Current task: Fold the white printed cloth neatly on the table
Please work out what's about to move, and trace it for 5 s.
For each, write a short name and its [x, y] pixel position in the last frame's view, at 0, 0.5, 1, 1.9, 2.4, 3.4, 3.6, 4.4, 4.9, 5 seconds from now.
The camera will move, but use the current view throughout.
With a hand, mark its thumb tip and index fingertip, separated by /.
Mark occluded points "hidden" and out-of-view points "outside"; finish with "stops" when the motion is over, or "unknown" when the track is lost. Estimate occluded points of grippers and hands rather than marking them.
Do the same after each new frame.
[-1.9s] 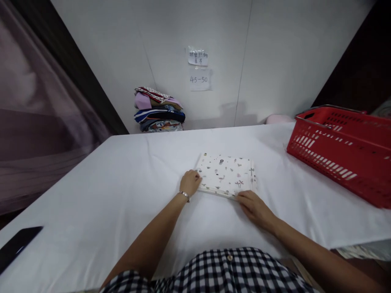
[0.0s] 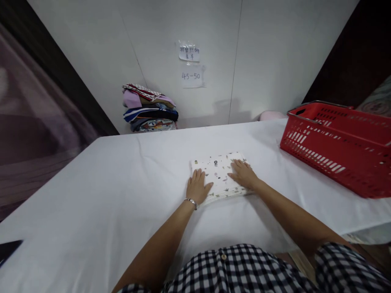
folded white printed cloth: [220, 175] [221, 175] [221, 175] [221, 175] [214, 179] [206, 177] stops
left hand: [211, 183]/[206, 173] [204, 180]/[196, 171] [208, 206]/[206, 190] [193, 181]/[187, 175] [185, 164]/[176, 160] [186, 196]/[184, 188] [189, 206]/[191, 200] [188, 207]/[193, 206] [189, 211]/[193, 206] [189, 211]/[193, 206]
right hand: [231, 173]/[231, 164] [246, 174]/[245, 166] [246, 196]/[241, 183] [236, 163]/[234, 158] [233, 175]/[235, 171] [222, 202]/[217, 198] [222, 202]/[217, 198] [204, 205]/[200, 205] stops

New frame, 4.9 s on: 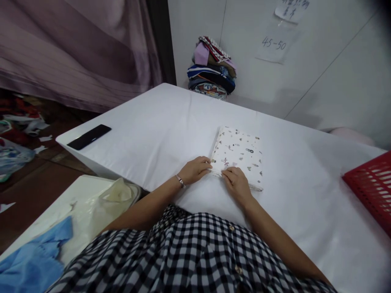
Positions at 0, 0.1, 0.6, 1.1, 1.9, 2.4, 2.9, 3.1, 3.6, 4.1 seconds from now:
folded white printed cloth: [238, 155] [238, 155] [238, 153] [238, 153] [237, 154] [237, 152] [241, 149] [240, 146] [242, 144] [242, 143]
left hand: [209, 171]/[214, 170] [209, 171]/[214, 169] [212, 171]/[215, 170] [212, 168]/[214, 171] [211, 171]/[212, 169] [211, 174]/[212, 170] [211, 153]/[216, 151] [213, 151]/[217, 148] [221, 154]/[225, 153] [220, 154]/[223, 155]
right hand: [224, 175]/[219, 173] [224, 175]/[219, 172] [226, 176]/[220, 172] [227, 176]/[221, 171] [227, 177]/[223, 173] [236, 173]/[231, 172] [264, 161]/[269, 152] [256, 159]/[255, 152] [233, 161]/[231, 161] [232, 164]/[230, 161]

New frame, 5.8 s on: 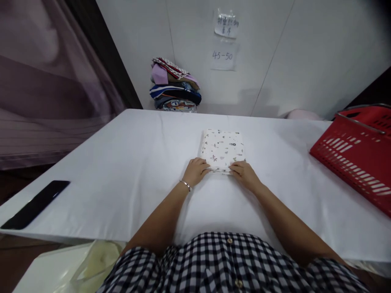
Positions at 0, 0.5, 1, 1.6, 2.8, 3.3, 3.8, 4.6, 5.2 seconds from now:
left hand: [209, 170]/[210, 168] [206, 169]/[209, 169] [202, 171]/[207, 169] [204, 161]/[201, 163] [202, 166]/[204, 164] [217, 167]/[216, 166] [215, 166]/[214, 166] [214, 170]/[215, 167] [207, 172]/[209, 170]
right hand: [231, 171]/[227, 169] [232, 172]/[227, 171] [235, 173]/[229, 171] [225, 173]/[218, 169] [262, 160]/[250, 158] [248, 165]/[242, 164] [249, 165]/[244, 162] [252, 166]/[246, 163] [253, 169]/[248, 163]

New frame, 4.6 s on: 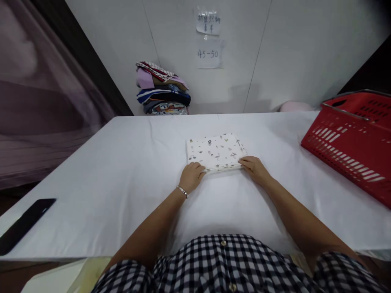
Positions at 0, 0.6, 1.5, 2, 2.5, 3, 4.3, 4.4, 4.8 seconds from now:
left hand: [205, 172]/[205, 170] [197, 176]/[199, 173] [197, 173]/[198, 174] [197, 173]/[198, 173] [197, 173]/[198, 174] [197, 173]/[198, 174] [190, 177]/[194, 175] stops
right hand: [243, 165]/[237, 162] [244, 168]/[238, 162] [240, 152]/[244, 153] [241, 153]/[243, 153] [244, 152]/[245, 152] [240, 151]/[243, 154] [245, 161]/[246, 166] [245, 163]/[246, 168] [240, 171]/[236, 170]

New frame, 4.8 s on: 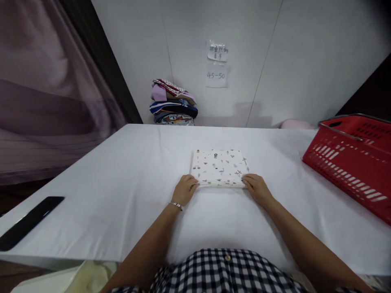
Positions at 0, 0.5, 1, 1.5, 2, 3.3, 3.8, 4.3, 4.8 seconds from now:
left hand: [197, 184]/[199, 184] [199, 183]/[200, 182] [207, 183]/[208, 181] [203, 185]/[205, 185] [202, 188]/[203, 184] [202, 176]/[203, 179] [202, 176]/[203, 178] [198, 172]/[193, 168] [195, 182]/[194, 179]
right hand: [244, 181]/[240, 180] [239, 184]/[234, 182] [227, 183]/[223, 181] [227, 186]/[223, 185] [238, 188]/[233, 184] [243, 161]/[246, 164] [243, 160]/[245, 163] [244, 169]/[246, 166] [230, 182]/[226, 177]

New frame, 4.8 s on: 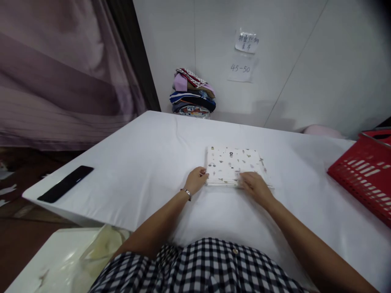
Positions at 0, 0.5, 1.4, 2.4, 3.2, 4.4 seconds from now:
left hand: [207, 174]/[207, 172] [206, 184]/[208, 181] [207, 183]/[208, 182] [205, 183]/[207, 183] [207, 185]/[208, 181] [210, 182]/[212, 184]
right hand: [243, 181]/[239, 175] [217, 183]/[213, 182] [212, 184]/[211, 181] [209, 182]/[209, 181] [214, 185]/[211, 181] [259, 185]/[255, 187]

